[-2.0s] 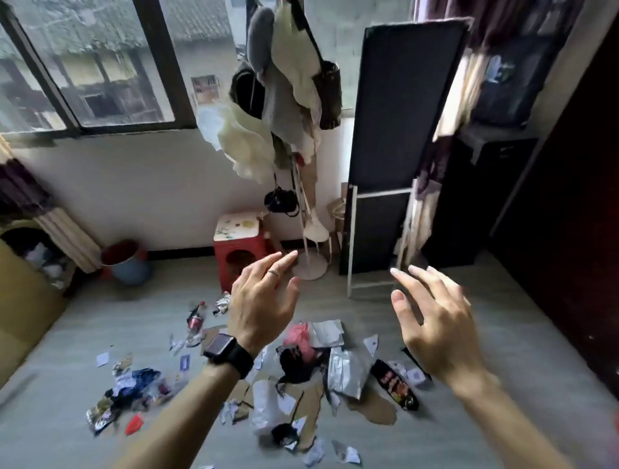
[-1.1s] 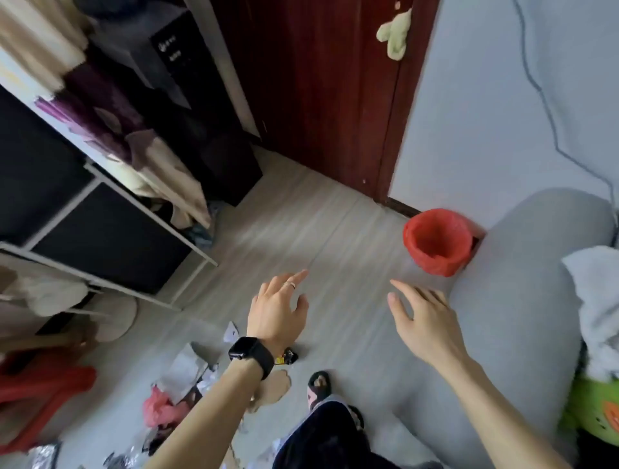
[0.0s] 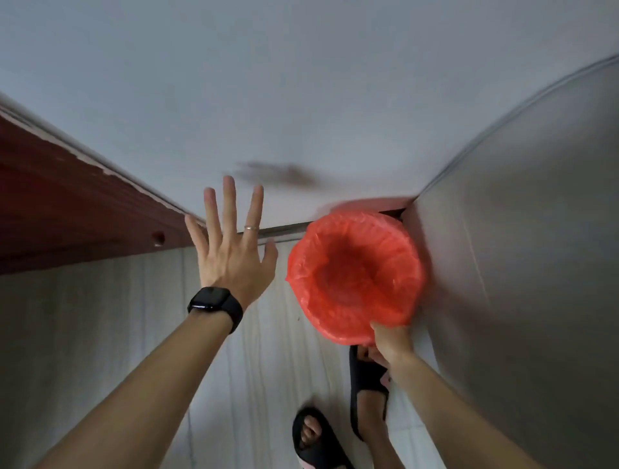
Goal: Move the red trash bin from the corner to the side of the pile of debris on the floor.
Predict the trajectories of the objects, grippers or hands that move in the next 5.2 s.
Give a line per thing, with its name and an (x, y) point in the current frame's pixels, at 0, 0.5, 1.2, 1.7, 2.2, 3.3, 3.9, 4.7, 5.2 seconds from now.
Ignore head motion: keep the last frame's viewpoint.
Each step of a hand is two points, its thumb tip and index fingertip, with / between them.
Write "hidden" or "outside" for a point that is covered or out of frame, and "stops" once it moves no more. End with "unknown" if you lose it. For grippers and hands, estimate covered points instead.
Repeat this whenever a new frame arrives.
red-lined trash bin: (355, 277) (338, 294) hidden hidden hidden hidden hidden hidden outside
left hand: (268, 241)/(253, 188) (251, 251)/(242, 200) unknown
right hand: (371, 324)/(373, 328) (395, 329)/(398, 311) unknown

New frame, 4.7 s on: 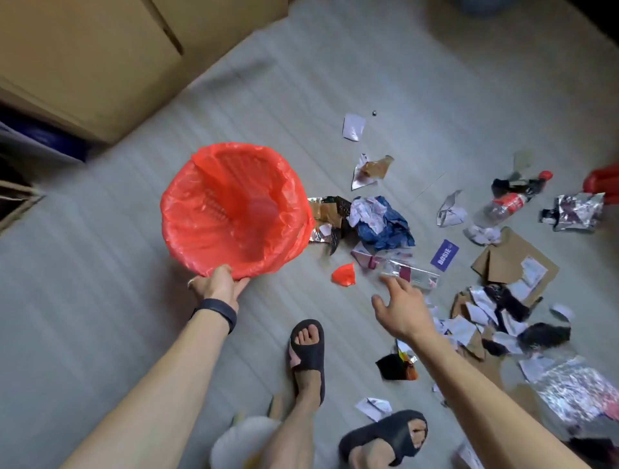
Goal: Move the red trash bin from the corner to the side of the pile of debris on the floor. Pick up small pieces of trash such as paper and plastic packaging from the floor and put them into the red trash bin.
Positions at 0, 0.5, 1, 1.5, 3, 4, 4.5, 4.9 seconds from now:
red-lined trash bin: (237, 210) (245, 202) (254, 232) stops
small red plastic scrap: (343, 276) (343, 276) (343, 276) (343, 276) (374, 262) (237, 263) stops
white printed paper strips: (428, 308) (428, 308) (428, 308) (428, 308) (422, 309) (265, 222) (253, 264) (253, 264)
left hand: (232, 273)/(216, 270) (248, 267)/(249, 273) (373, 301)/(375, 294) (374, 305)/(378, 300) (377, 278)/(384, 273) (204, 240)/(192, 204) (205, 267)/(192, 231) (331, 280)/(351, 260)
right hand: (376, 297)/(382, 279) (337, 312)/(339, 292) (389, 334)/(387, 315) (417, 331)/(433, 312) (422, 309)/(440, 304) (260, 242)/(253, 227) (270, 273)/(287, 243) (356, 309)/(369, 293)

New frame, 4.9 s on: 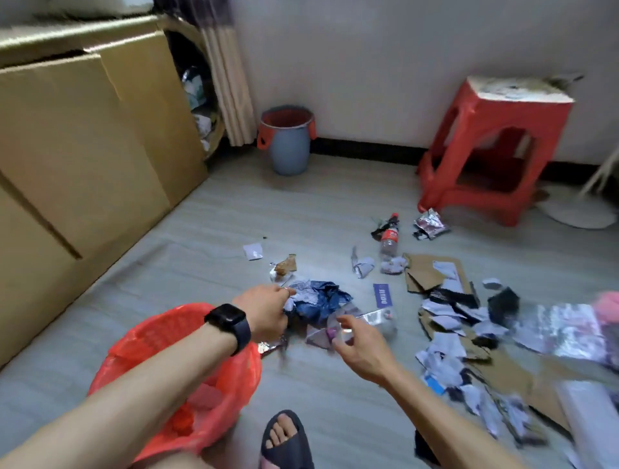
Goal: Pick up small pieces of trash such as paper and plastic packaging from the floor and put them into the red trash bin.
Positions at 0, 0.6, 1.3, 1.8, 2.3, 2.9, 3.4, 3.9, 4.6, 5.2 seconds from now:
blue and white paper scraps: (437, 375) (437, 375) (431, 388) (403, 330) (230, 334) (188, 420) stops
tiny white paper scrap: hidden hidden (387, 366) (335, 299) (179, 335) hidden hidden hidden hidden hidden
flat white paper pieces: (446, 344) (446, 344) (446, 344) (446, 344) (446, 344) (446, 344) (446, 344) (446, 344) (426, 379) (387, 299)
crumpled white and black scrap: hidden hidden (480, 396) (480, 396) (480, 396) (480, 396) (480, 396) (480, 396) (466, 419) (442, 318)
left hand: (286, 311)/(295, 288) (393, 393)/(406, 375) (380, 371)/(388, 371) (329, 288)/(335, 289) (191, 337)/(193, 333) (174, 392)/(163, 363) (332, 292)/(339, 266) (436, 374)/(443, 350) (418, 389)/(426, 383) (383, 300)/(385, 301)
right hand: (332, 339)/(336, 321) (466, 394)/(472, 373) (439, 383)/(429, 375) (419, 327)/(412, 317) (241, 325)/(237, 317) (230, 376)/(234, 338) (417, 301)/(411, 280) (506, 386)/(514, 377) (488, 454)/(471, 426) (459, 314)/(445, 316)

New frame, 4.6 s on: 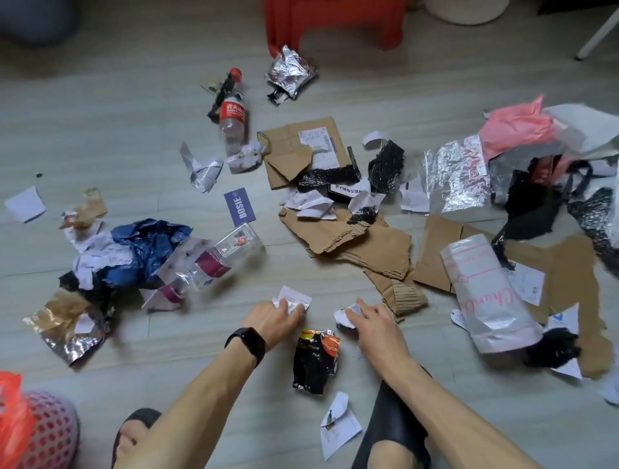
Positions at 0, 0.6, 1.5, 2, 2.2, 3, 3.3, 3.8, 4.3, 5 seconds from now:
flat white paper pieces: (293, 300) (143, 260) outside hidden hidden hidden hidden hidden hidden hidden
crumpled white and black scrap: (347, 316) (235, 264) outside hidden hidden hidden hidden hidden hidden hidden
black and orange snack wrapper: (315, 361) (315, 361) (315, 361) (315, 361) (315, 361) (315, 361) (319, 360) (273, 350) outside outside
folded white paper with dark mark: (339, 425) (339, 425) (339, 425) (339, 425) (339, 425) (339, 425) (339, 425) (343, 409) (163, 353) outside
small crumpled white scrap: hidden (366, 354) (366, 354) (366, 354) (366, 354) (366, 354) (366, 354) (349, 381) (191, 304) outside
left hand: (288, 313)/(300, 298) (119, 275)/(144, 265) outside outside outside (303, 390)/(327, 344) (306, 381)/(328, 348) (271, 353)/(269, 339) outside outside
right hand: (370, 343)/(353, 320) (259, 248)/(243, 256) outside outside (18, 408)/(27, 324) (337, 437)/(361, 350) (329, 411)/(347, 350) (357, 388)/(349, 389) (183, 323)/(181, 323) outside

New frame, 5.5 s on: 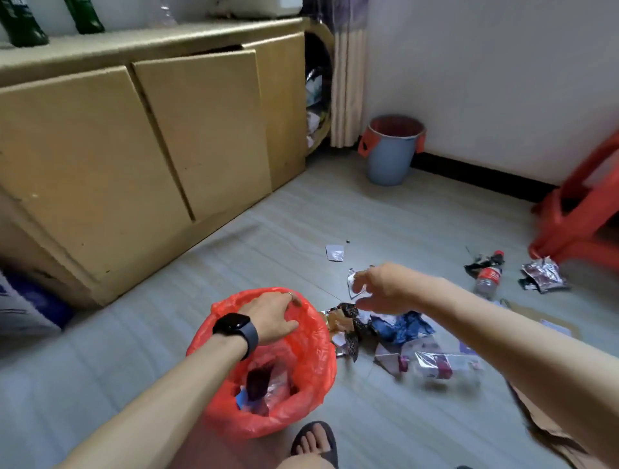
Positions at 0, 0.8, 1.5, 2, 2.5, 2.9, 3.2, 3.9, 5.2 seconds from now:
crumpled white paper: (384, 308) (384, 308) (363, 276) (257, 314) (248, 345) (243, 365) (239, 379) stops
crumpled blue plastic bag: (401, 328) (401, 328) (450, 271) (348, 268) (258, 365) (272, 368) (281, 384) (277, 375) (277, 375)
black bubble wrap with brown tape: (343, 321) (343, 321) (343, 321) (343, 321) (343, 321) (343, 321) (343, 321) (343, 321) (374, 348)
left hand: (296, 320)/(300, 303) (393, 316)/(393, 296) (357, 274)/(360, 266) (256, 314)/(253, 298) (208, 346)/(210, 330) (296, 367)/(282, 332) (303, 380)/(286, 344) (304, 302)/(304, 298) (382, 335)/(380, 328)
right hand: (356, 302)/(353, 291) (408, 320)/(422, 297) (470, 274)/(467, 267) (378, 258)/(373, 248) (290, 350)/(287, 314) (313, 339)/(328, 308) (318, 340)/(320, 313) (364, 334)/(375, 332) (419, 355)/(410, 348)

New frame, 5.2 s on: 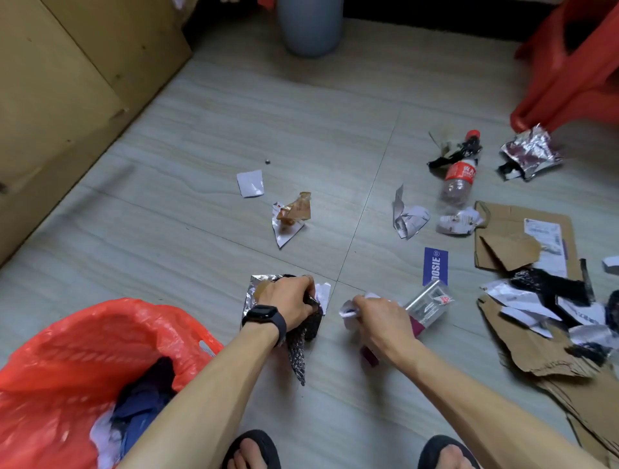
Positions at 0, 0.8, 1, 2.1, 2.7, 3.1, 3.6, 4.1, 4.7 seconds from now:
black bubble wrap with brown tape: (302, 329) outside outside (150, 376) (135, 401) (135, 401) (135, 401) hidden hidden
torn white paper piece: (354, 308) (122, 336) (36, 392) (185, 409) stops
silver foil wrapper: (261, 293) (261, 293) (261, 293) (261, 293) (261, 293) (261, 293) (291, 312) (279, 297) (66, 446)
small white paper square: (322, 295) (322, 295) (322, 295) (322, 295) (322, 295) (322, 295) (319, 305) (344, 293) (49, 419)
left hand: (312, 303)/(307, 295) (14, 365)/outside outside (191, 418)/(181, 363) (221, 296)/(227, 267) (282, 341)/(295, 271) (284, 319)/(286, 287) (282, 272)/(273, 248) (34, 416)/(30, 390)
right hand: (365, 318)/(353, 309) (117, 352)/(44, 337) outside (184, 395)/(174, 347) (312, 282)/(319, 276) (324, 306)/(332, 277) (326, 305)/(336, 295) (352, 296)/(367, 294) (57, 389)/(62, 367)

